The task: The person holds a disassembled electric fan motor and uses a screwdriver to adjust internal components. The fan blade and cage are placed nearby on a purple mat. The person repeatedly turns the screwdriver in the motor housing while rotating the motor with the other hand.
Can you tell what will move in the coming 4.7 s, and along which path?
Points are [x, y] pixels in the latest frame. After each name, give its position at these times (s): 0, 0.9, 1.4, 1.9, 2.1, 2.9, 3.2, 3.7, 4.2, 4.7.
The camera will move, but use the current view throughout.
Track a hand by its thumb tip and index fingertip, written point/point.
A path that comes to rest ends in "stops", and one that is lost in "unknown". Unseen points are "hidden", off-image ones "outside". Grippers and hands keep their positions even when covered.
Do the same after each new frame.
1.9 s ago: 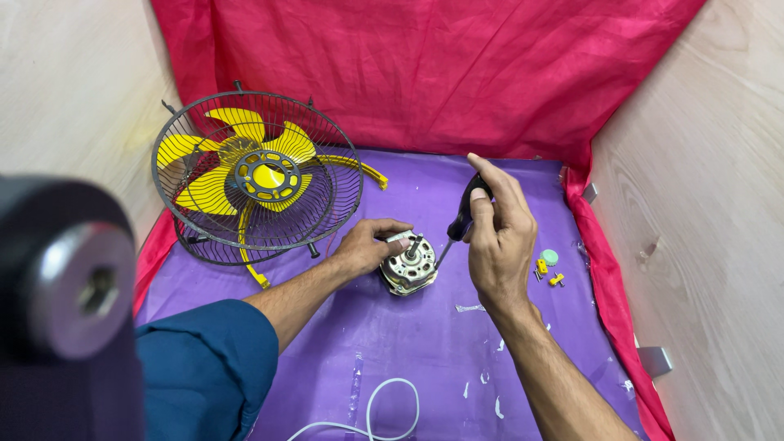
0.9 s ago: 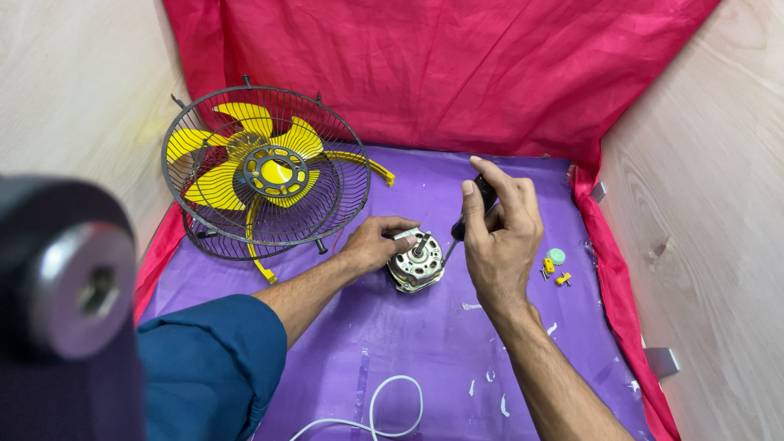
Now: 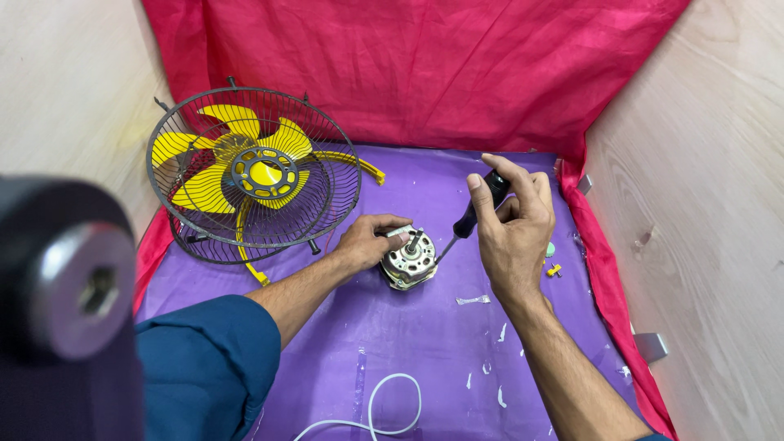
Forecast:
right hand: [474, 178]/[484, 156] [464, 184]/[477, 162] [470, 182]/[477, 156] [480, 181]/[490, 150] [473, 182]/[488, 150] [483, 188]/[498, 150] [456, 182]/[477, 160] [464, 185]/[484, 169] [475, 184]/[493, 152] [485, 188]/[493, 153]

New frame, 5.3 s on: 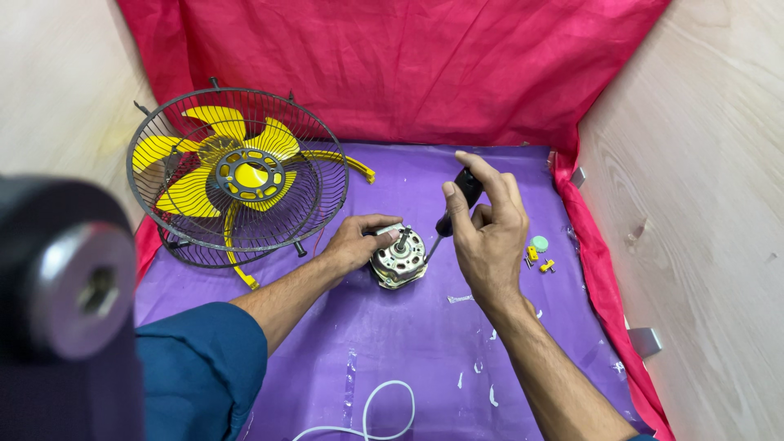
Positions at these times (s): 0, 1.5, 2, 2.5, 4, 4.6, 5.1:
black-handled screwdriver: [448, 223] [459, 214] [454, 214] [453, 217] [454, 230] [483, 210] [462, 217]
left hand: [396, 236]/[400, 222] [399, 236]/[404, 222] [399, 236]/[404, 223] [399, 236]/[404, 223] [398, 236]/[401, 223] [396, 224]/[394, 203] [395, 235]/[393, 224]
right hand: [448, 186]/[461, 155] [468, 176]/[473, 135] [466, 178]/[466, 137] [458, 186]/[475, 143] [466, 198]/[478, 162] [494, 169]/[509, 141] [473, 176]/[488, 151]

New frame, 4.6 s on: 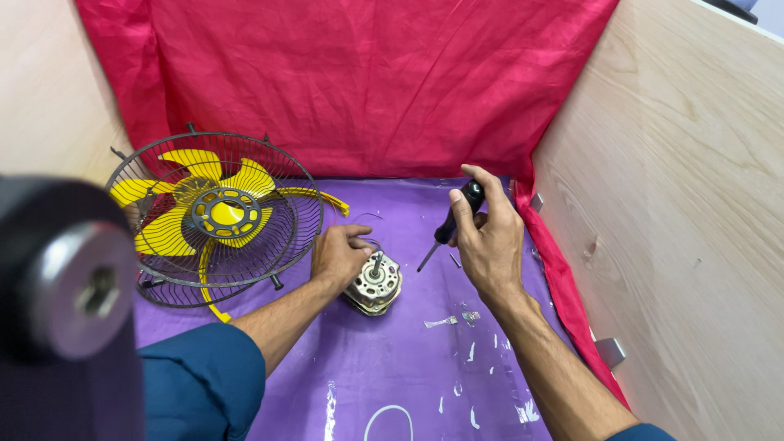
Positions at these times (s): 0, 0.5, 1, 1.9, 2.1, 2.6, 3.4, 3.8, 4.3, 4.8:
black-handled screwdriver: [446, 230] [428, 238] [425, 238] [420, 244] [421, 246] [424, 249] [426, 241] [424, 246] [432, 247] [438, 248]
left hand: [370, 251]/[368, 230] [370, 261]/[367, 251] stops
right hand: [452, 193]/[464, 168] [435, 200]/[446, 178] [427, 201]/[438, 178] [414, 227]/[438, 176] [413, 233]/[443, 181] [419, 232]/[447, 186] [423, 225]/[448, 187] [419, 230]/[442, 191] [431, 225]/[461, 190] [438, 225]/[475, 194]

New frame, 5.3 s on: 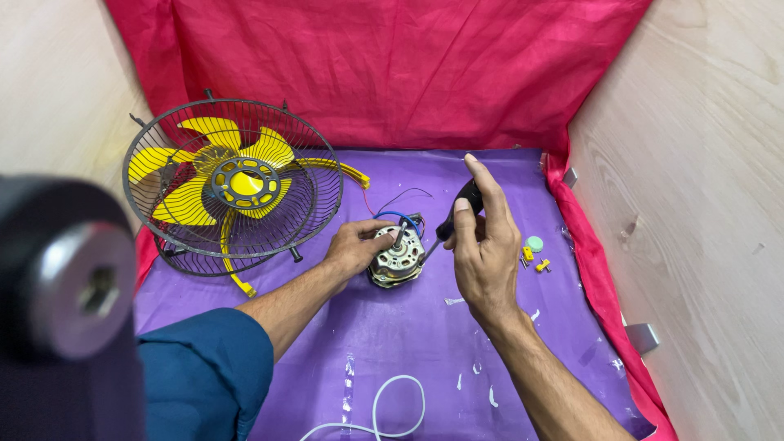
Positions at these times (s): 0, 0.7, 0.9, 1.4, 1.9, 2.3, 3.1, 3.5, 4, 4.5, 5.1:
black-handled screwdriver: [447, 228] [445, 227] [445, 226] [441, 224] [437, 225] [442, 223] [445, 214] [443, 211] [443, 218] [439, 214] [433, 214]
right hand: [459, 201]/[468, 157] [446, 186]/[458, 165] [454, 184]/[461, 156] [456, 180]/[457, 147] [429, 186]/[439, 159] [442, 187]/[450, 156] [457, 177]/[457, 143] [454, 183]/[461, 140] [445, 181]/[454, 152] [441, 175]/[451, 146] [435, 178]/[440, 144]

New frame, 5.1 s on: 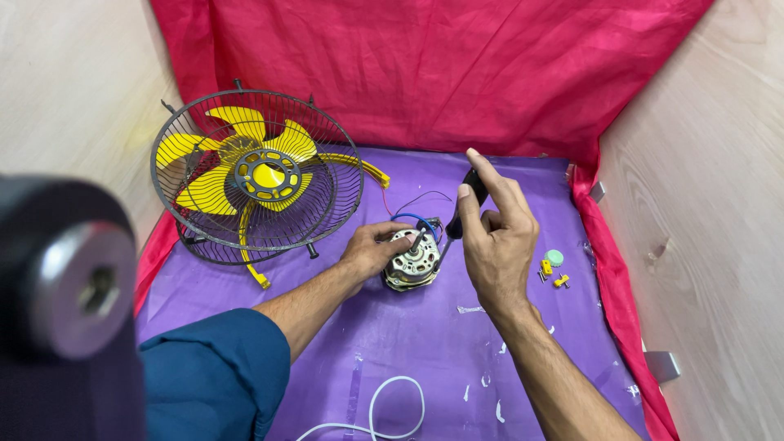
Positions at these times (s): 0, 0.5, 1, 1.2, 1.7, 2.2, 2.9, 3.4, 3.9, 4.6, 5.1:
right hand: [462, 189]/[471, 154] [464, 193]/[469, 168] [467, 184]/[476, 164] [489, 188]/[486, 154] [479, 190]/[487, 154] [470, 185]/[482, 154] [472, 191]/[487, 151] [462, 186]/[480, 154] [476, 200]/[494, 158] [475, 190]/[491, 155] [480, 202]/[494, 165]

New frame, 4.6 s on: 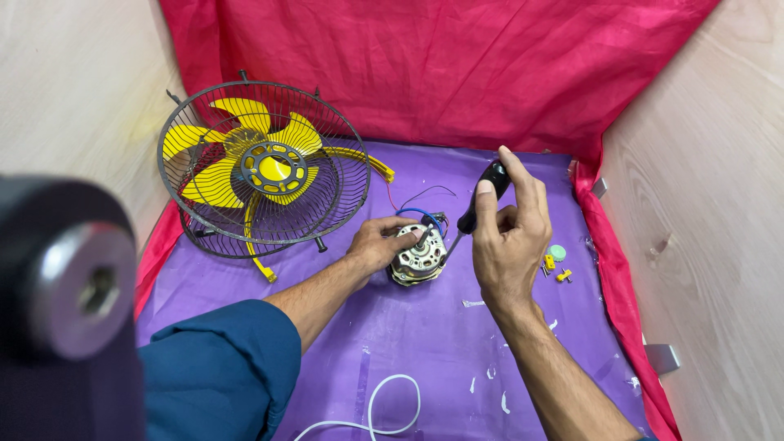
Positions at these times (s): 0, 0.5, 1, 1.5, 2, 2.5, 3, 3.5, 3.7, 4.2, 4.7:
right hand: [486, 183]/[502, 148] [490, 194]/[504, 158] [475, 195]/[498, 161] [473, 192]/[501, 163] [474, 192]/[506, 159] [478, 200]/[522, 167] [496, 196]/[525, 170] [508, 196]/[510, 159] [486, 193]/[497, 166] stops

